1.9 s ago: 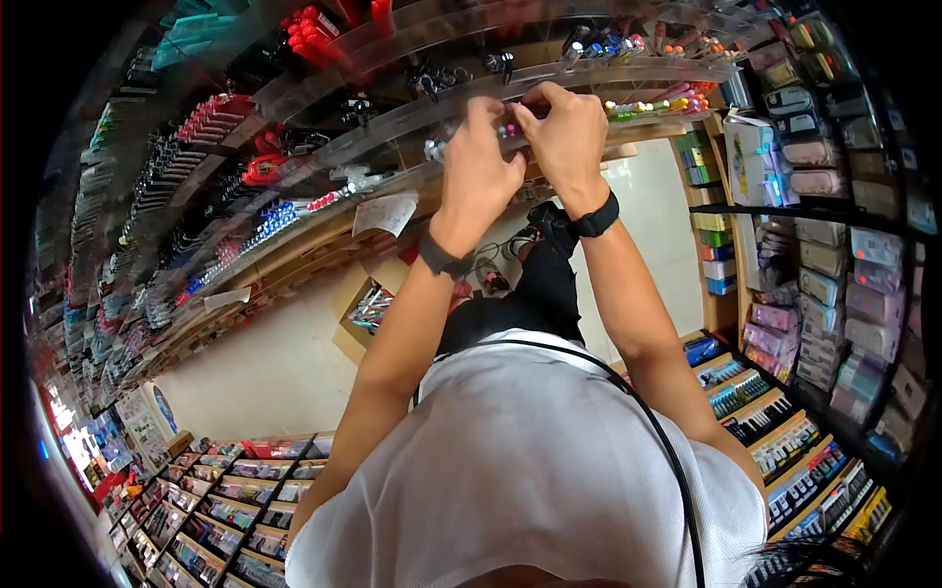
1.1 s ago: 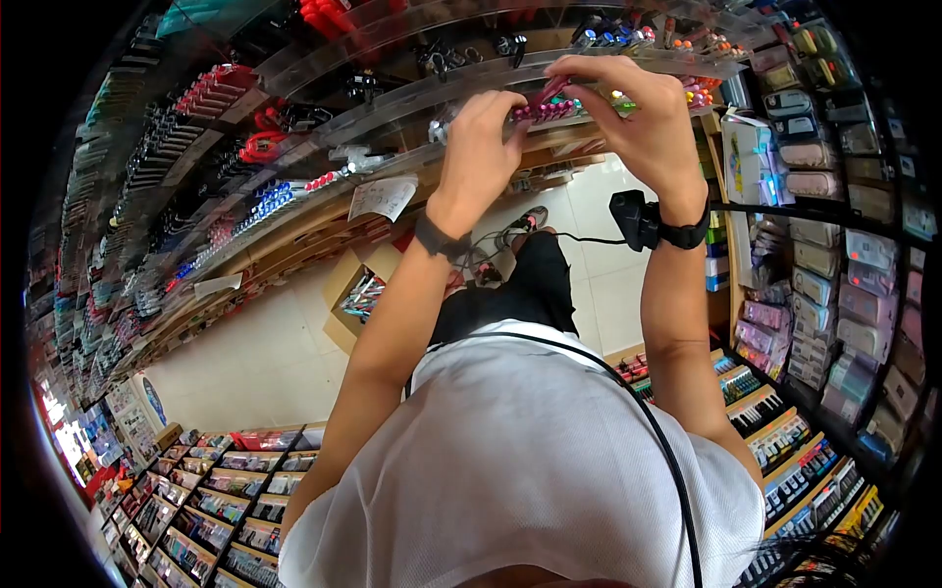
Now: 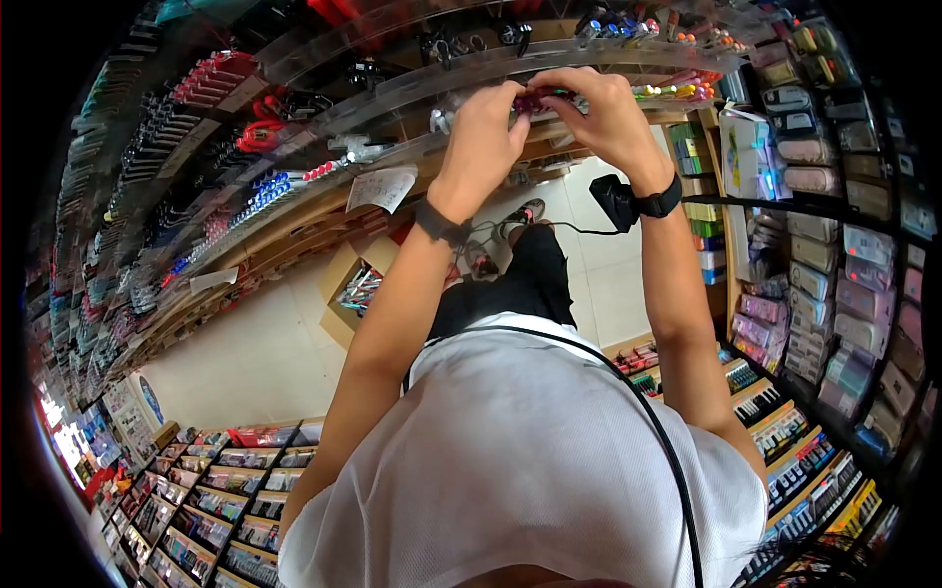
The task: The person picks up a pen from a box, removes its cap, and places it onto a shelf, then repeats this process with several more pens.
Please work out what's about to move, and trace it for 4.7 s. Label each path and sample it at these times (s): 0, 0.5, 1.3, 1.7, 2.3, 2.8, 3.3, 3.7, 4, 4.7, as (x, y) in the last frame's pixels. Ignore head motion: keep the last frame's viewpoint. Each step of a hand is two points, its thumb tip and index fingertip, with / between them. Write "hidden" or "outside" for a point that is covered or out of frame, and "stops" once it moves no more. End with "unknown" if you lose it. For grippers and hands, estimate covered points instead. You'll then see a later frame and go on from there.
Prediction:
magenta pen: (539, 97) (563, 89) (547, 94) (539, 96) (553, 90) (545, 94) (548, 92) hidden hidden hidden
left hand: (523, 112)/(525, 89) (527, 110)/(532, 90) (528, 112)/(532, 91) (523, 111)/(522, 81) (525, 108)/(525, 91) (535, 110)/(531, 89) (542, 107)/(537, 83) (545, 107)/(546, 79) (536, 108)/(521, 76) (581, 96)/(585, 74)
right hand: (549, 95)/(536, 78) (584, 77)/(573, 54) (569, 91)/(557, 71) (558, 87)/(552, 66) (580, 108)/(568, 83) (560, 104)/(559, 85) (569, 102)/(562, 76) (582, 103)/(584, 57) (609, 107)/(628, 65) (658, 111)/(676, 95)

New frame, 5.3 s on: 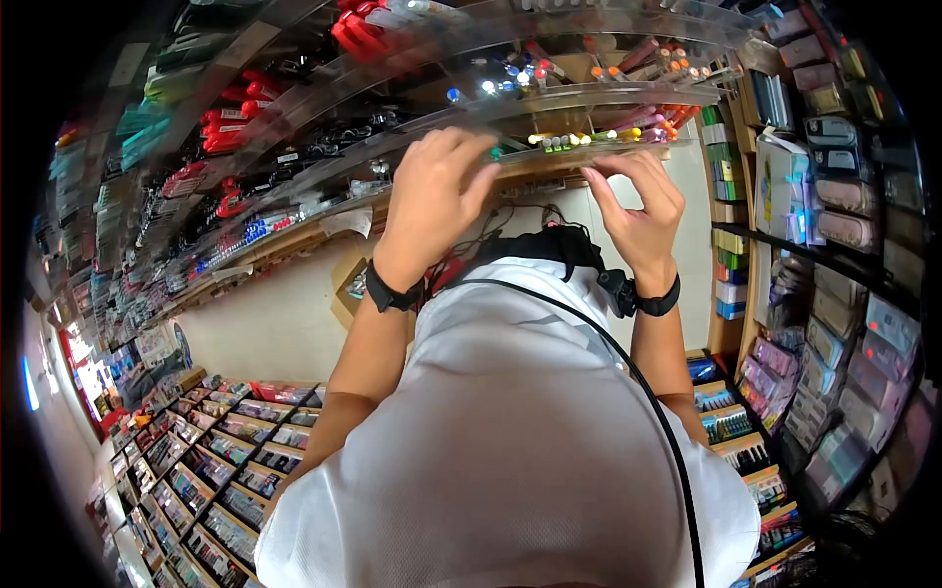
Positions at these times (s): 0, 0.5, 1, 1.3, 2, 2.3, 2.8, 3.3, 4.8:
bunch of silver-topped blue pens: hidden hidden hidden hidden (499, 82) (499, 82) (499, 82) (499, 82) (464, 90)
left hand: (490, 163)/(491, 139) (529, 170)/(537, 140) (538, 150)/(536, 140) (534, 127)/(538, 111) (568, 132)/(572, 112) (559, 148)/(560, 121) (565, 155)/(568, 127) (581, 153)/(583, 124) (452, 110)/(446, 78)
right hand: (591, 166)/(602, 156) (575, 164)/(582, 130) (580, 137)/(573, 118) (567, 135)/(572, 122) (574, 140)/(578, 121) (586, 164)/(600, 133) (609, 145)/(620, 115) (590, 145)/(594, 114) (484, 93)/(476, 71)

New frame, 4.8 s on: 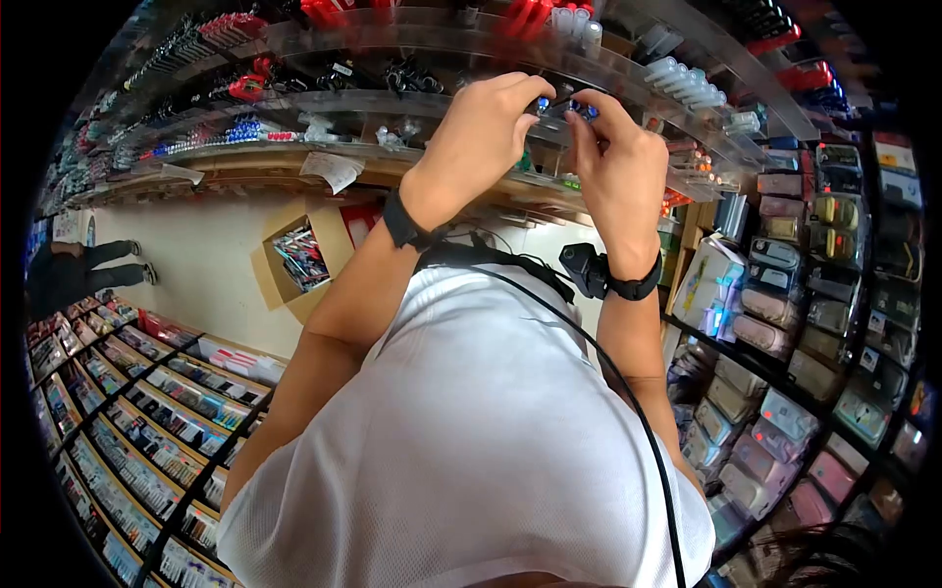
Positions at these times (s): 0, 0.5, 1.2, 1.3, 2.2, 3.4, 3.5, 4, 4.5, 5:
blue-capped pen: (586, 110) (563, 105) (564, 112) (571, 107) (568, 101) (567, 101) (568, 102) (569, 103) (577, 121) (581, 120)
right hand: (572, 118)/(575, 98) (562, 114)/(564, 97) (561, 121)/(568, 100) (566, 114)/(571, 95) (559, 110)/(566, 98) (560, 110)/(571, 111) (560, 110)/(571, 117) (558, 111)/(573, 119) (557, 120)/(569, 116) (556, 123)/(559, 96)

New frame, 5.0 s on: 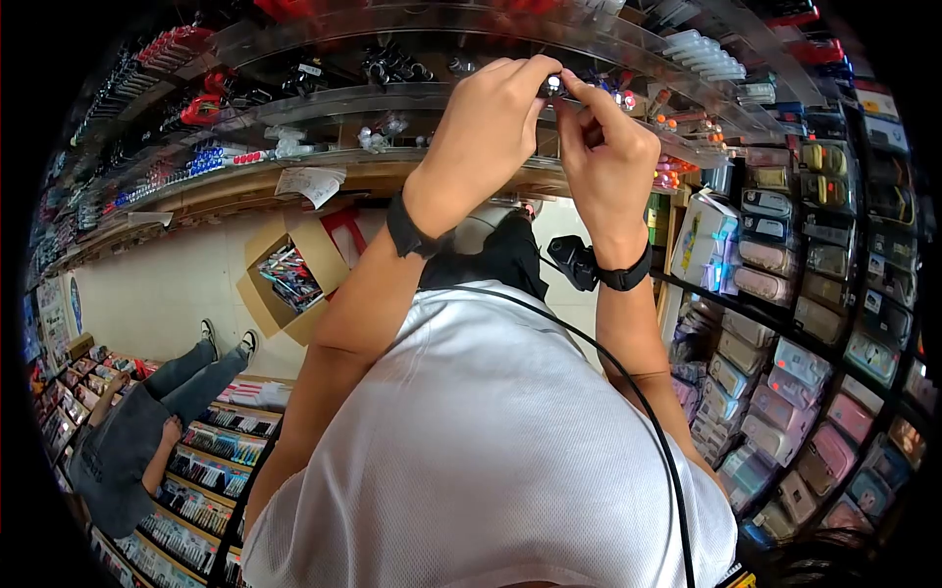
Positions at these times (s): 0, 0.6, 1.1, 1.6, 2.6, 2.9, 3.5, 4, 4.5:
blue-capped pen: (594, 97) (597, 95) (606, 84) (592, 88) (573, 91) (575, 92) (597, 92) (593, 86) (618, 89)
bunch of silver-topped blue pens: (552, 85) (559, 87) (561, 87) (560, 88) (552, 87) (552, 86) (574, 91) stops
left hand: (538, 97)/(560, 65) (555, 105)/(560, 67) (555, 106)/(563, 70) (555, 109)/(572, 68) (547, 100)/(562, 63) (546, 101)/(560, 63) (570, 117)/(581, 75) stops
right hand: (566, 103)/(568, 73) (586, 106)/(601, 92) (618, 91)/(628, 80) (605, 99)/(602, 74) (587, 95)/(583, 70) (586, 100)/(590, 72) (599, 108)/(616, 79) (592, 91)/(595, 67) (645, 86)/(649, 61)

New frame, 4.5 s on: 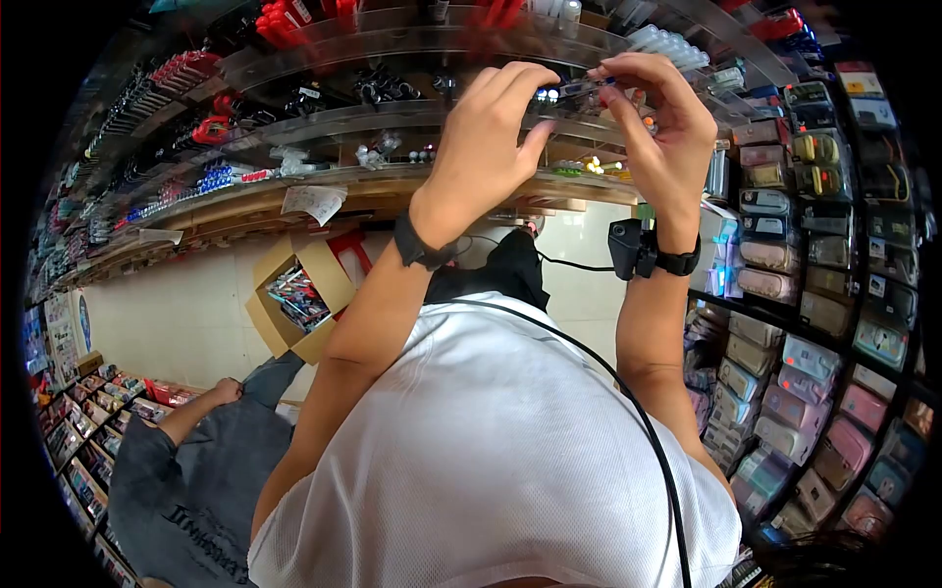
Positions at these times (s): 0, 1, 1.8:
right hand: (609, 84)/(609, 59) (588, 92)/(580, 76) (580, 107)/(579, 85)

